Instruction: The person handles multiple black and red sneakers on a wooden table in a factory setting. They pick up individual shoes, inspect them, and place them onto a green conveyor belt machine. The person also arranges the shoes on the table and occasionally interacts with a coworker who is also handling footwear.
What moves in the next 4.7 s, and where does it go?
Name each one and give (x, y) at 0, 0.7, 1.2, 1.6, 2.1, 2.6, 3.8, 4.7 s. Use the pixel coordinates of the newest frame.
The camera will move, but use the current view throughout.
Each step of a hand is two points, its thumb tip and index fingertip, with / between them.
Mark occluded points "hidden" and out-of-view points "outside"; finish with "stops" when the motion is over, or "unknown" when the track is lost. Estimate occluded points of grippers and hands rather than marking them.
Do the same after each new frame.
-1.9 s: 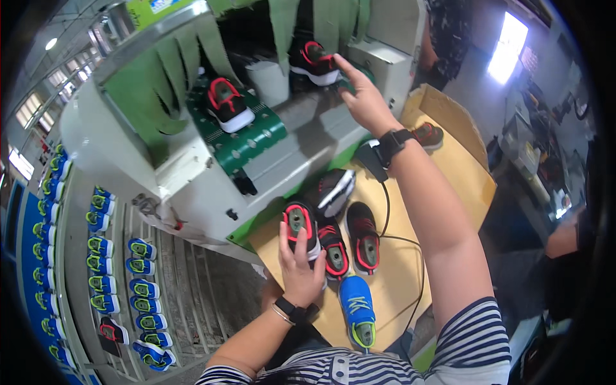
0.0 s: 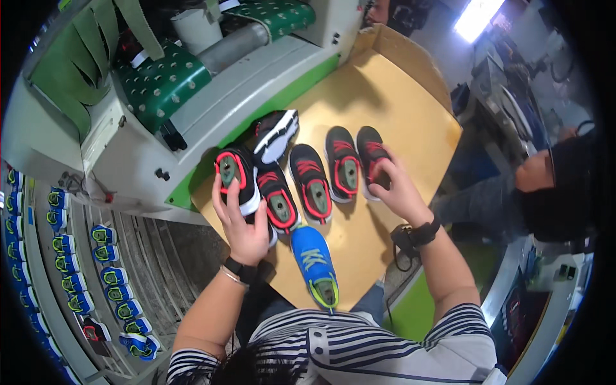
black and red sneaker: (343, 164) (343, 164) (343, 164) (335, 155) (298, 171) (270, 199) (205, 273) (218, 265)
black and red sneaker: (372, 161) (370, 165) (370, 165) (370, 165) (346, 163) (347, 180) stops
left hand: (263, 204)/(237, 179) (259, 193)/(233, 168) (318, 174)/(303, 132) (337, 143)/(319, 125) (258, 146)/(250, 129) (177, 257)/(182, 185) (130, 261)/(178, 209) (149, 246)/(206, 204)
right hand: (378, 178)/(381, 166) (355, 234)/(364, 208) unknown

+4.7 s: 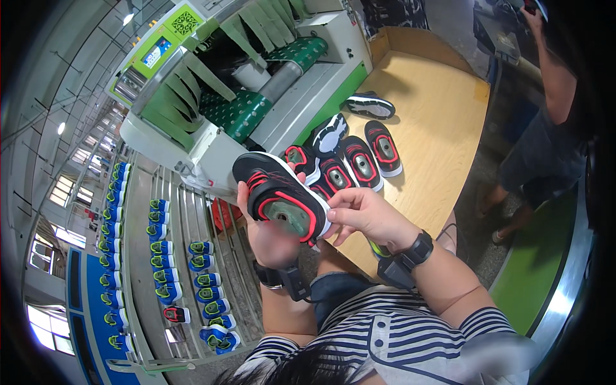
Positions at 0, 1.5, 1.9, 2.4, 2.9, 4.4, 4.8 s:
black and red sneaker: (280, 196) (288, 201) (290, 200) (294, 200) (297, 199) (303, 202) (373, 174)
left hand: (236, 186)/(273, 162) (246, 189)/(282, 165) (250, 186)/(287, 162) (254, 189)/(287, 166) (258, 188)/(290, 165) (261, 191)/(300, 168) (331, 178)/(340, 164)
right hand: (327, 212)/(325, 215) (326, 221)/(332, 224) (327, 222)/(332, 225) (329, 216)/(335, 217) (329, 220)/(336, 217) (340, 231)/(343, 229) (388, 200)/(398, 157)

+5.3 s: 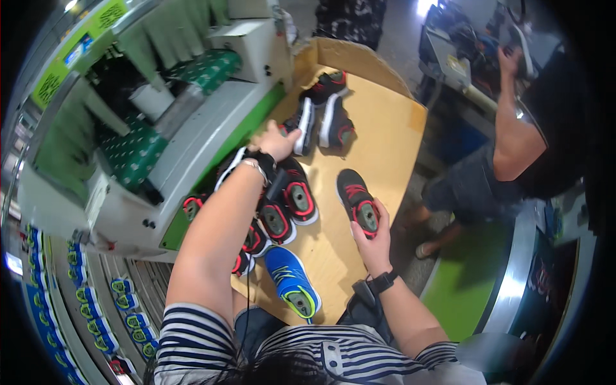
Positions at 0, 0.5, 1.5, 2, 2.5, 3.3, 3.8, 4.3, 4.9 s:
black and red sneaker: (358, 202) (332, 221) (336, 219) (364, 190) (191, 56) (182, 63) (182, 63) hidden hidden
black and red sneaker: (299, 126) (274, 134) (268, 147) stops
black and red sneaker: (335, 122) (335, 122) (201, 145) (123, 149) (112, 138) stops
black and red sneaker with yellowish insert: hidden hidden hidden (284, 116) (300, 124) (330, 141) (324, 221) (363, 189) (329, 180)
left hand: (297, 135)/(264, 124) (274, 162)/(271, 119) (176, 149)/(225, 132) (118, 173)/(145, 149) (135, 182)/(126, 175) (219, 202)/(262, 208) (307, 210)/(332, 210) (210, 213)/(200, 188) (173, 226)/(163, 211)
right hand: (352, 225)/(373, 200) (345, 197)/(357, 174) (317, 259)/(326, 219) (376, 206)/(391, 177) (206, 67)/(207, 35) (336, 171)/(349, 130) (361, 224)/(363, 192) (362, 208)/(385, 177) (341, 220)/(351, 192)

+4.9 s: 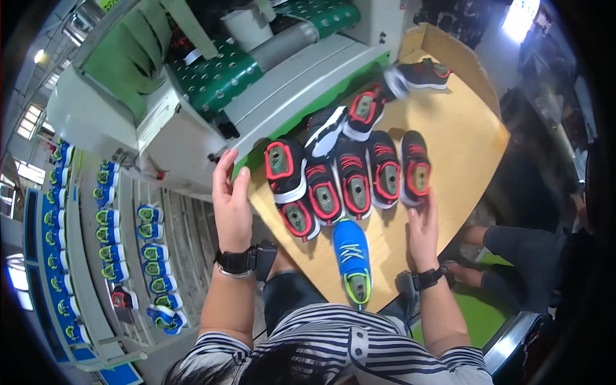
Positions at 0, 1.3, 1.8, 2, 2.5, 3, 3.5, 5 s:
black and red sneaker with yellowish insert: (415, 168) (414, 169) (414, 169) (412, 167) outside outside outside hidden
black and red sneaker: (393, 83) (417, 90) (361, 131) (263, 61) (198, 45) stops
black and red sneaker: hidden hidden hidden hidden (404, 122) (404, 122) (404, 122) (419, 235)
left hand: (243, 170)/(233, 150) (263, 185)/(254, 158) (362, 174)/(345, 115) (282, 93)/(235, 55) (238, 121)/(209, 94) (266, 206)/(265, 188) (254, 209)/(254, 196) (375, 262)/(405, 195)
right hand: (411, 212)/(429, 188) (433, 86)/(439, 78) (421, 163)/(434, 142) (410, 180)/(423, 157) (391, 13)/outside (369, 103)/(356, 88) (443, 128)/(457, 114) (428, 241)/(413, 222)

